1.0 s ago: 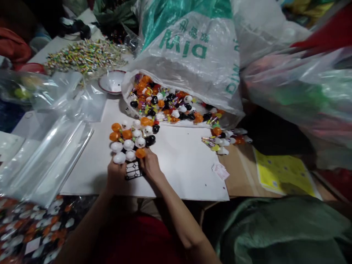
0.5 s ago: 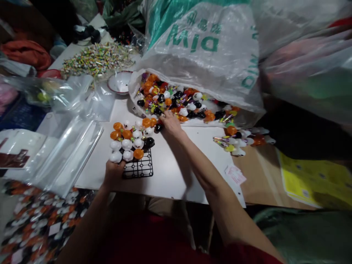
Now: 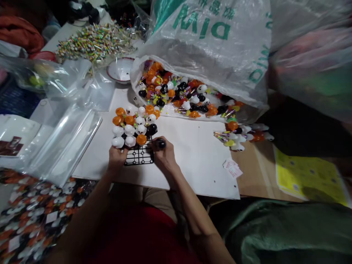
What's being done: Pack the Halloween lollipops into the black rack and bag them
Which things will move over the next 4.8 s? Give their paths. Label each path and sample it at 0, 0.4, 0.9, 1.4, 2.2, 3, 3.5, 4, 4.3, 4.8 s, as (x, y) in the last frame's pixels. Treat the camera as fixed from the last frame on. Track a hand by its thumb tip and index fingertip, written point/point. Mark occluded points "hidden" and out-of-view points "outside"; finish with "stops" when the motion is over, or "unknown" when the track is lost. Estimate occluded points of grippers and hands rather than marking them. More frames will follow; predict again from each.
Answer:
black plastic lollipop rack: (137, 145) (136, 143) (175, 154) (165, 154) stops
orange pumpkin lollipop: (141, 139) (141, 139) (193, 149) (167, 140) stops
black-headed lollipop: (161, 144) (148, 137) (192, 160) (184, 158) stops
white ghost lollipop with orange body: hidden hidden hidden hidden (134, 158) (139, 134) (140, 131) (140, 127) stops
orange pumpkin lollipop with green stem: hidden hidden hidden hidden (219, 131) (223, 126) (213, 160) (277, 175) (266, 168) (165, 172)
black lollipop with yellow stem: hidden hidden hidden hidden hidden hidden hidden (133, 104) (140, 159) (148, 165)
left hand: (127, 148)/(123, 153) (127, 145)/(126, 147) (151, 103)/(154, 99) unknown
right hand: (152, 148)/(151, 146) (151, 145)/(148, 142) (186, 162)/(185, 158) (198, 154)/(193, 152) (211, 130)/(211, 125) (214, 128)/(215, 124) (198, 162)/(200, 161) (238, 161)/(232, 165) (215, 152)/(216, 149) (160, 168)/(155, 162)

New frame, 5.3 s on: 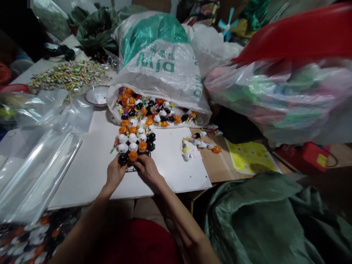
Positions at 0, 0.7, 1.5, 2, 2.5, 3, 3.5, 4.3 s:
white ghost lollipop with orange body: (117, 142) (115, 140) (117, 169) (116, 176) (120, 168) (118, 162) stops
orange pumpkin lollipop with green stem: (133, 156) (125, 152) stops
black lollipop with yellow stem: (123, 158) (116, 154) stops
orange pumpkin lollipop: hidden (167, 134) (152, 161) (143, 161) (134, 148) stops
white ghost lollipop: hidden hidden hidden hidden hidden (161, 142) (164, 153) (144, 148)
left hand: (126, 161)/(124, 159) (113, 147)/(113, 147) (125, 169)/(123, 167) (122, 173)/(120, 174) (124, 169)/(121, 168) (120, 161)/(113, 149) (128, 152)/(126, 142) (140, 151)/(140, 147)
right hand: (138, 164)/(134, 162) (166, 141)/(163, 140) (144, 161)/(146, 163) (142, 167)/(139, 165) (158, 132)/(155, 132) (155, 151)/(157, 146) (159, 155)/(158, 153) (147, 154)/(142, 153)

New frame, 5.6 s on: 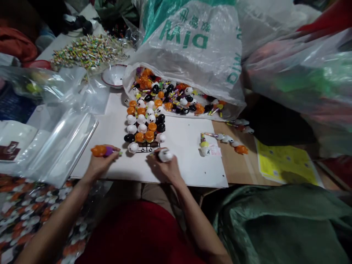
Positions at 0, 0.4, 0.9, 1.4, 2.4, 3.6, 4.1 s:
orange lollipop with purple stem: (102, 151) (127, 167) (126, 164) (164, 152) (148, 151) stops
white ghost lollipop: (166, 155) (149, 149) (129, 159) stops
orange lollipop with multicolored stem: hidden hidden hidden hidden (198, 110) (177, 132) (177, 132)
white ghost lollipop with yellow stem: (204, 149) (204, 149) (204, 149) (204, 149) hidden (194, 136) (167, 149)
left hand: (120, 151)/(117, 150) (138, 164)/(136, 160) (140, 166)/(138, 162) (149, 148)/(153, 139) (157, 148)/(157, 139) (141, 149)/(136, 146) (137, 151)/(134, 145)
right hand: (155, 155)/(157, 152) (144, 152)/(142, 150) (147, 166)/(144, 158) (153, 151)/(153, 149) (200, 112)/(201, 105) (201, 138)/(198, 136) (160, 152)/(160, 153)

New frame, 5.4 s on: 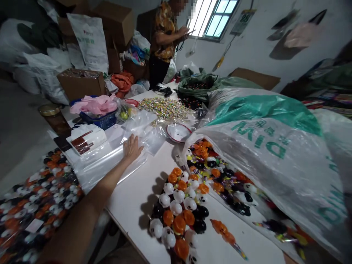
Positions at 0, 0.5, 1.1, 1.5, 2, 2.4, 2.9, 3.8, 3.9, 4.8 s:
clear plastic bag: (132, 139) (141, 121) (178, 138) (258, 202) outside hidden hidden outside outside (239, 172)
left hand: (142, 144)/(137, 135) (135, 112)/(134, 115) (176, 129)/(179, 134) (231, 208)/(222, 205) outside outside unknown

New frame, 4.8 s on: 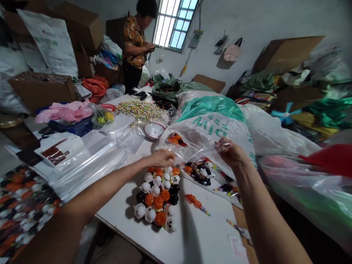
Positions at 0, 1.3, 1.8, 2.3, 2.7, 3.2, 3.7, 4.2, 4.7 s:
black plastic lollipop rack: (158, 198) (155, 214) (152, 244) (148, 242) (148, 242) (148, 242) (142, 231) (126, 207) (152, 158)
orange pumpkin lollipop: (165, 195) (164, 212) (166, 249) (162, 247) (162, 247) (162, 247) (152, 223) hidden hidden
black-headed lollipop: (174, 199) (174, 216) (174, 231) (175, 253) (175, 253) (169, 241) (163, 230) hidden hidden
white ghost lollipop with orange body: (140, 211) (136, 235) outside outside outside outside (114, 250) hidden hidden
orange pumpkin lollipop with green stem: (149, 199) (146, 220) (145, 255) (139, 252) (139, 252) (139, 252) (131, 230) hidden hidden
black lollipop with yellow stem: (141, 197) (131, 221) hidden hidden hidden hidden (119, 227) hidden hidden
orange pumpkin lollipop: (158, 202) (157, 222) (159, 259) (153, 259) (153, 259) (153, 259) (143, 236) hidden hidden
white ghost lollipop: (169, 210) (170, 229) outside outside outside outside (159, 250) hidden hidden
orange lollipop with purple stem: (161, 219) (160, 243) outside outside outside outside outside hidden hidden
white ghost lollipop: (150, 214) (147, 238) outside outside outside outside (129, 256) hidden hidden
white ghost lollipop with yellow stem: (171, 224) (172, 249) outside outside outside outside outside hidden hidden
clear plastic bag: (193, 150) (155, 172) (152, 188) (151, 194) (157, 192) (154, 215) (144, 224) (139, 193) (149, 151)
left hand: (174, 162)/(174, 161) (143, 185)/(144, 183) unknown
right hand: (218, 135)/(222, 143) (170, 195)/(167, 188) (168, 207)/(165, 206) (169, 242)/(167, 247) (184, 230)/(182, 230) outside outside (169, 187)/(182, 158) (170, 142)/(167, 140)

